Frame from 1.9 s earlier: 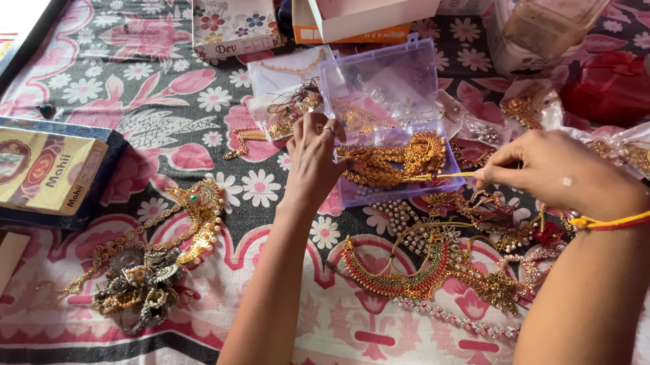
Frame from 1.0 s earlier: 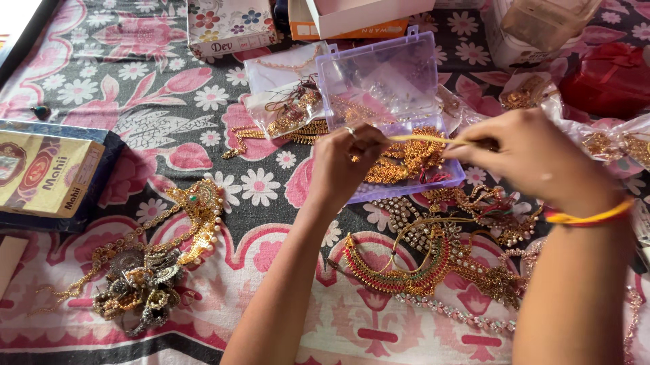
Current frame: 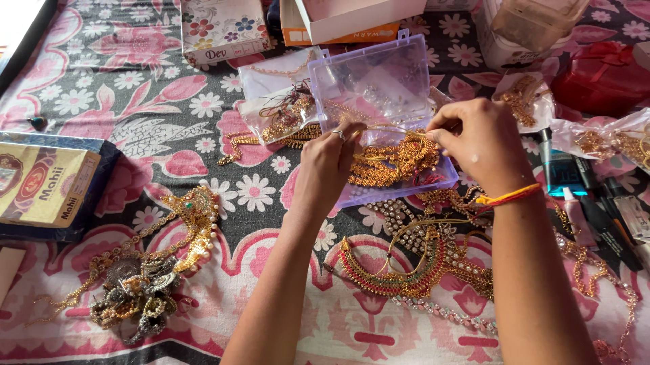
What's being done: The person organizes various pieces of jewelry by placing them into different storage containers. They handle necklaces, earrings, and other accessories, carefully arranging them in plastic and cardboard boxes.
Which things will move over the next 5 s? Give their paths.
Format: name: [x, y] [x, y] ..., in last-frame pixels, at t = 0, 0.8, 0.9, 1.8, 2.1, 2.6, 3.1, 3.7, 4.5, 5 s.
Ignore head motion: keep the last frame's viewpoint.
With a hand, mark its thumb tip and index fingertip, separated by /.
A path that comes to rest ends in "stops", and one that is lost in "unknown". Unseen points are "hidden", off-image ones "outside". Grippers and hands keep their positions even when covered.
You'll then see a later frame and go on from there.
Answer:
purple plastic box: [381, 126] [381, 126] [381, 126] [381, 126] [381, 126] [381, 126] [381, 126] [381, 124] [381, 124] [389, 162]
gold necklace with red tassel: [393, 162] [390, 163] [392, 162] [401, 160] [406, 160] [407, 161] [394, 159] [388, 161] stops
left hand: [356, 133]/[364, 123] [363, 148]/[358, 155] [365, 159]/[360, 161] [394, 184]/[382, 138] [407, 191]/[389, 132] [414, 194]/[403, 135] [335, 113]/[326, 95] [316, 115]/[310, 100] [307, 114]/[309, 96] [311, 126]/[318, 131]
right hand: [432, 134]/[432, 127] [423, 125]/[426, 124] [421, 132]/[427, 128] [451, 154]/[440, 146] [446, 169]/[435, 163] [456, 143]/[439, 132] [456, 88]/[459, 73] [445, 155]/[440, 142] [470, 185]/[461, 177] [469, 129]/[469, 145]

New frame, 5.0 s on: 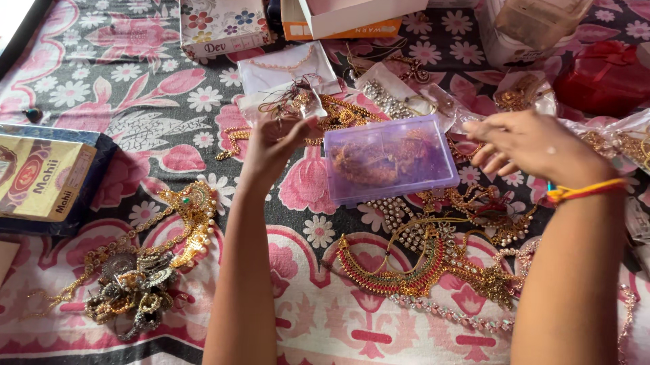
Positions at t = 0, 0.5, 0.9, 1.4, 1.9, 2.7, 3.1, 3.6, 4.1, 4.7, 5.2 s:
purple plastic box: [390, 159] [390, 156] [386, 141] [363, 141] [354, 134] [350, 135] [350, 133] [353, 132] [352, 135] [354, 134] [346, 123]
left hand: [312, 122]/[319, 128] [335, 145]/[322, 146] [321, 128]/[314, 118] [297, 112]/[307, 115] [288, 111]/[300, 104] [287, 110]/[299, 110] [287, 112]/[295, 109] [293, 114]/[303, 117] [294, 113]/[304, 117] [293, 114]/[306, 113] [288, 116]/[299, 112]
right hand: [470, 127]/[469, 143] [436, 147]/[437, 134] [442, 132]/[439, 121] [460, 127]/[438, 76] [421, 166]/[402, 96] [428, 158]/[401, 95] [421, 155]/[406, 91] [430, 158]/[407, 94] [432, 160]/[409, 95] [450, 133]/[414, 96] [433, 111]/[406, 107]

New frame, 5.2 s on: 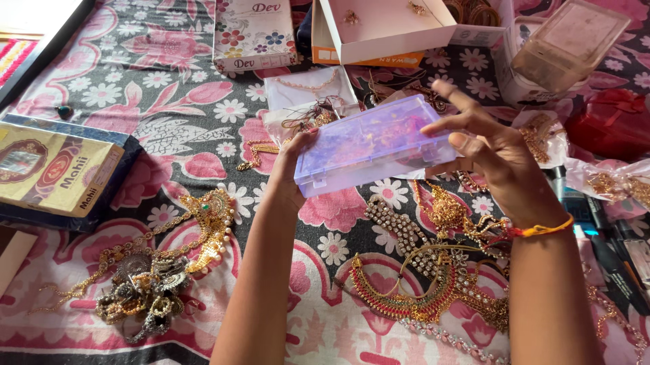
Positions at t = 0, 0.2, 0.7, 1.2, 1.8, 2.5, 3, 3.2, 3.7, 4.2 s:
purple plastic box: [372, 145] [369, 143] [365, 141] [365, 140] [391, 136] [396, 145] [384, 133] [387, 135] [493, 91] [386, 125]
left hand: [310, 132]/[319, 130] [304, 133]/[314, 130] [303, 131]/[310, 133] [302, 132]/[312, 129] [318, 131]/[325, 138] [327, 136]/[335, 147] [305, 126]/[313, 126] [311, 121]/[318, 126] [291, 122]/[320, 113] [326, 131]/[338, 120]
right hand: [463, 141]/[434, 135] [451, 136]/[428, 132] [433, 148]/[426, 145] [428, 154]/[426, 138] [346, 180]/[346, 167] [358, 179]/[355, 175] [427, 146]/[438, 129] [478, 117]/[452, 106] [589, 104]/[561, 88] [458, 135]/[446, 109]

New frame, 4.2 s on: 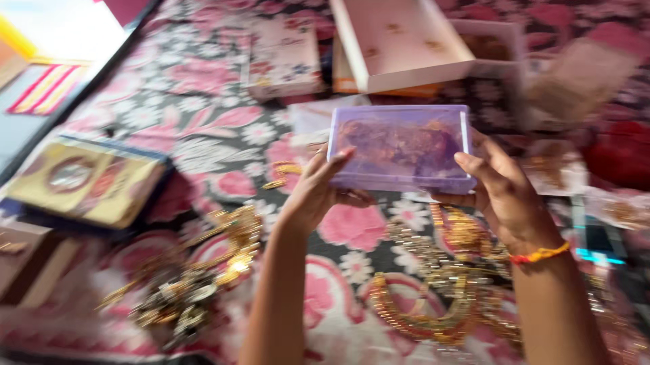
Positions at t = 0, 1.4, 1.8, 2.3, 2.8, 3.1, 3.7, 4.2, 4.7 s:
purple plastic box: [400, 148] [137, 120] stops
cream hinged plastic box: [584, 76] [584, 76] [584, 76] [584, 76] [584, 76] [569, 77] [391, 142] [374, 161] [380, 182]
left hand: [344, 153]/[354, 142] [153, 157]/[134, 145] [237, 125]/[215, 104] [313, 144]/[304, 119] [312, 140]/[303, 114] [300, 129]/[289, 103] [305, 135]/[313, 138] [368, 186]/[331, 155] [368, 214]/[345, 146]
right hand: [470, 159]/[457, 134] [193, 101]/[174, 141] [448, 129]/[447, 91] [584, 150]/[605, 129] [609, 93]/[633, 94] [599, 83]/[577, 102] [430, 174]/[402, 173] [382, 207]/[382, 203] [378, 225]/[382, 227]

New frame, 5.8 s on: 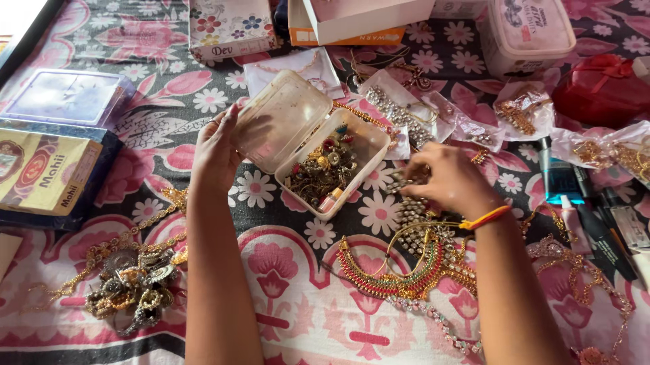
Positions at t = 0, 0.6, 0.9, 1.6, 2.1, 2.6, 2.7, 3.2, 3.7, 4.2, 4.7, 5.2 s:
cream hinged plastic box: [310, 144] [315, 142] [327, 153] [331, 167] stops
silver necklace in clear packet: [402, 109] [402, 109] [405, 107] [401, 108] [415, 107] [410, 107] [415, 111] [438, 91] [373, 120] [365, 136] [368, 137] [379, 139]
white stone studded gold necklace: [412, 211] [437, 194] stops
left hand: [233, 108]/[250, 108] [243, 112]/[254, 111] [258, 116]/[270, 114] [242, 106]/[245, 101] [244, 108]/[246, 98] [241, 110]/[244, 97] [240, 110]/[242, 97] [231, 106]/[235, 93] [295, 110]/[282, 83] [325, 129]/[313, 82] [318, 123]/[330, 97] [316, 135]/[356, 116]
right hand: [403, 193]/[410, 177] [441, 147]/[448, 141] [436, 146]/[442, 123] [416, 151]/[424, 125] [431, 133]/[438, 116] [432, 127]/[431, 121] [438, 127]/[438, 118] [469, 111]/[473, 104] [439, 132]/[443, 109] [436, 124]/[451, 87] [412, 143]/[416, 105] [421, 137]/[426, 106]

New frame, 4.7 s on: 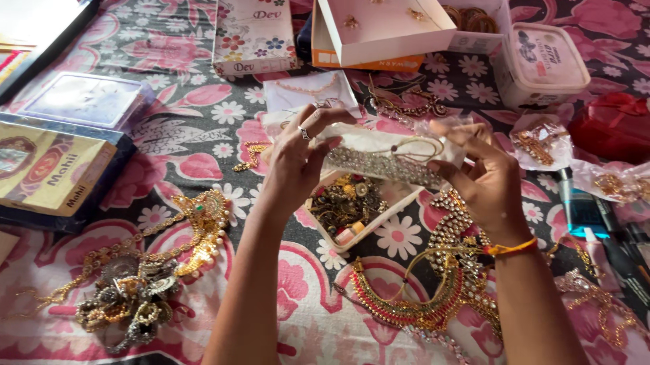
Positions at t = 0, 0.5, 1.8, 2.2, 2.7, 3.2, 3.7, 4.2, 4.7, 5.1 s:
purple plastic box: [85, 101] [85, 101] [85, 101] [85, 101] [85, 101] [85, 101] [69, 89] [131, 68] [92, 53] [92, 53]
silver necklace in clear packet: [389, 155] [400, 159] [368, 196] [362, 205] [363, 210] [298, 199] [298, 199] hidden hidden hidden
left hand: [334, 139]/[350, 113] [330, 151]/[375, 134] [326, 200]/[326, 194] [320, 206]/[325, 196] [267, 135]/[270, 126] [241, 119]/[225, 105] [204, 125]/[225, 114] [205, 124]/[208, 117] [183, 136]/[193, 125] [177, 132]/[190, 121]
right hand: [429, 166]/[435, 128] [437, 160]/[444, 129] [404, 155]/[425, 143] [404, 171]/[398, 152] [393, 176]/[398, 168] [181, 101]/[192, 86] [139, 87]/[160, 102] [204, 68]/[208, 75] [82, 82]/[55, 80] [96, 97]/[87, 99]

